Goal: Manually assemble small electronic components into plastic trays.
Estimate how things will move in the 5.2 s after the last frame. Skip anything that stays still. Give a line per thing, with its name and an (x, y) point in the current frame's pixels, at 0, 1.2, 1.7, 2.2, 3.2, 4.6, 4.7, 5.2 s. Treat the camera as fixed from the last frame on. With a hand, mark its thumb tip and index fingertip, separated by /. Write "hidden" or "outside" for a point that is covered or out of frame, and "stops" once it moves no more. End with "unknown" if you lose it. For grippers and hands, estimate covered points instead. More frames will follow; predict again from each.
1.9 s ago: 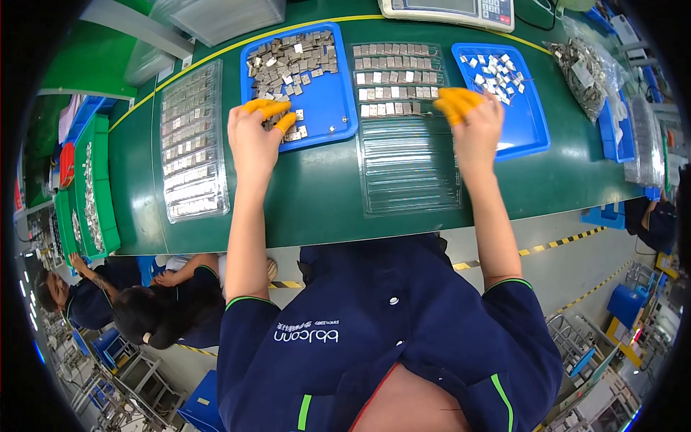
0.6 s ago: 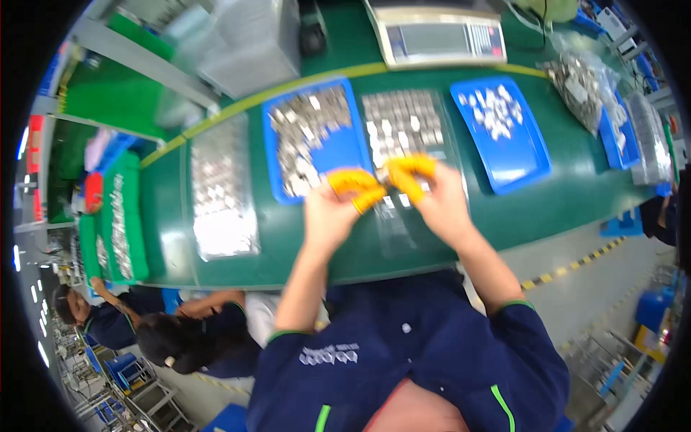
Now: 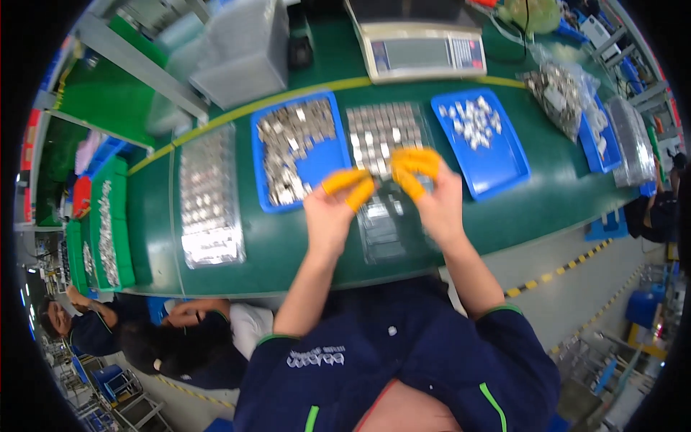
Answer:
small silver metal shell: (374, 178) (406, 210) (413, 173) (412, 161) stops
white insert with wire leads: (393, 176) (413, 210) hidden hidden hidden hidden hidden hidden
small silver metal shell: hidden hidden hidden hidden (380, 182) (405, 199) stops
white insert with wire leads: hidden hidden hidden hidden (423, 167) (410, 197) (410, 200) hidden
left hand: (369, 188)/(361, 170) (392, 213)/(396, 200) (387, 188)/(380, 166) (303, 157)/(288, 147) (370, 189)/(369, 175) (396, 210)/(393, 196) (396, 211)/(394, 197) (397, 203)/(401, 195)
right hand: (400, 176)/(399, 162) (413, 210)/(409, 202) (421, 178)/(421, 168) (444, 156)/(445, 148) (438, 174)/(441, 161) (416, 202)/(418, 192) (416, 206)/(417, 194) (411, 209)/(407, 198)

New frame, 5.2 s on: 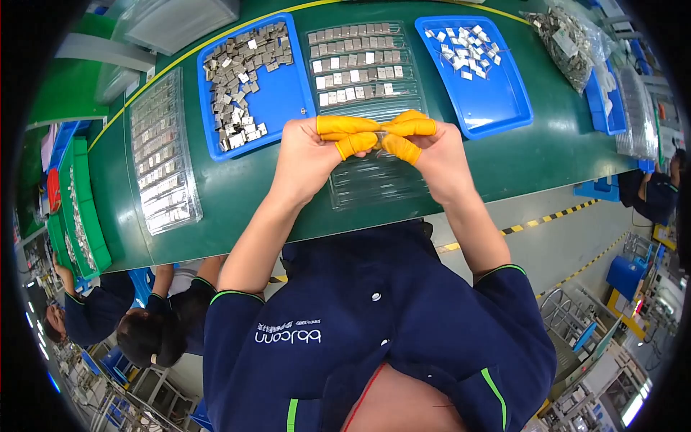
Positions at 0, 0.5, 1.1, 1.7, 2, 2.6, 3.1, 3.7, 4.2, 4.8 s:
small silver metal shell: (380, 139) (396, 89) stops
small silver metal shell: hidden hidden hidden hidden (250, 92) (316, 104) (358, 119) (372, 130) (396, 115) (391, 113)
white insert with wire leads: hidden hidden hidden hidden hidden (447, 89) (372, 117) (378, 130) hidden hidden
left hand: (367, 141)/(372, 130) (378, 136)/(372, 106) (379, 139)/(376, 101) (253, 92)/(238, 86) (259, 92)/(249, 84) (313, 114)/(316, 92) (349, 128)/(345, 109) (361, 137)/(358, 117) (385, 122)/(389, 107) (382, 118)/(382, 102)
right hand: (384, 147)/(380, 134) (409, 100)/(408, 90) (404, 102)/(402, 93) (467, 81)/(477, 80) (478, 87)/(486, 82) (455, 98)/(456, 83) (384, 122)/(378, 105) (391, 134)/(390, 118) (401, 127)/(403, 113) (404, 122)/(404, 108)

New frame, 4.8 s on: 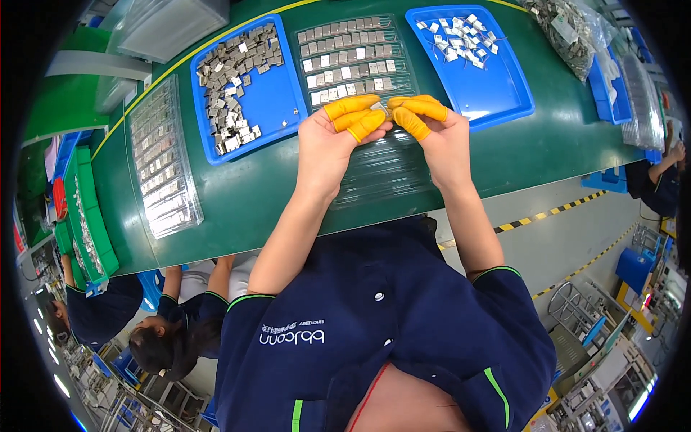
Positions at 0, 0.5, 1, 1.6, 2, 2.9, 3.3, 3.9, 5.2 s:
small silver metal shell: (383, 109) (411, 174) (389, 90) (399, 85) (398, 82) (398, 74) stops
left hand: (375, 114)/(375, 98) (383, 173)/(403, 163) (383, 96)/(382, 82) (393, 121)/(391, 92) (395, 119)/(390, 94) (401, 222)/(412, 170) (404, 196)/(416, 147) (254, 89)/(241, 82) (318, 132)/(325, 121)
right hand: (398, 118)/(398, 103) (420, 181)/(413, 166) (413, 103)/(412, 89) (424, 96)/(412, 82) (421, 102)/(414, 84) outside (478, 52)/(467, 31) (454, 77)/(452, 62) (357, 132)/(352, 112)

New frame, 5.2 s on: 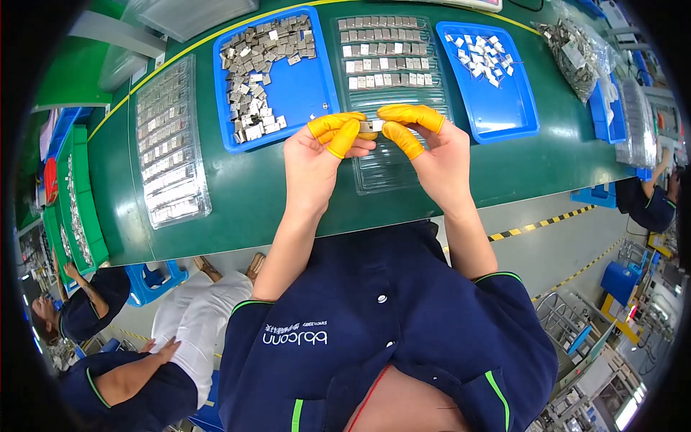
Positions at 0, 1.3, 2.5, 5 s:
small silver metal shell: (365, 126) (358, 100) hidden (357, 100)
left hand: (352, 127)/(357, 118) (263, 140)/(254, 123) (245, 146)/(218, 128) (320, 113)/(315, 97)
right hand: (390, 131)/(388, 112) (375, 108)/(369, 100) (270, 126)/(256, 118) (456, 59)/(455, 48)

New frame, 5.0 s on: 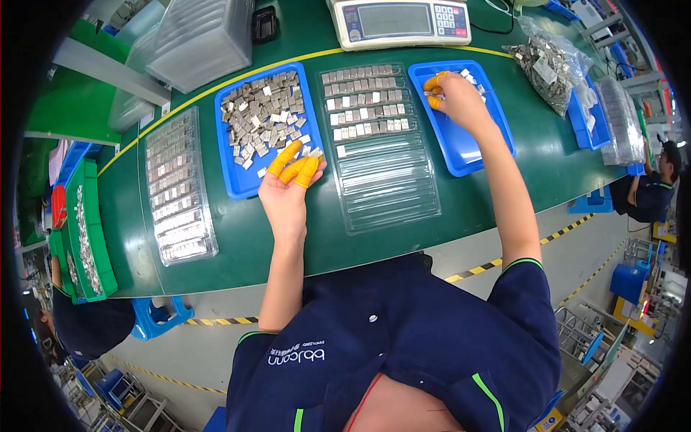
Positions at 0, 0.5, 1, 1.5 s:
small silver metal shell: (315, 154) (327, 154) (343, 155) (356, 170)
white insert with wire leads: hidden (465, 88) (420, 121) (367, 169)
left hand: (311, 164)/(306, 149) (321, 164)/(317, 150) (336, 164)/(330, 148) (347, 179)/(343, 161)
right hand: (433, 98)/(431, 87) (464, 90)/(470, 84) (430, 126)/(428, 112) (379, 175)/(373, 149)

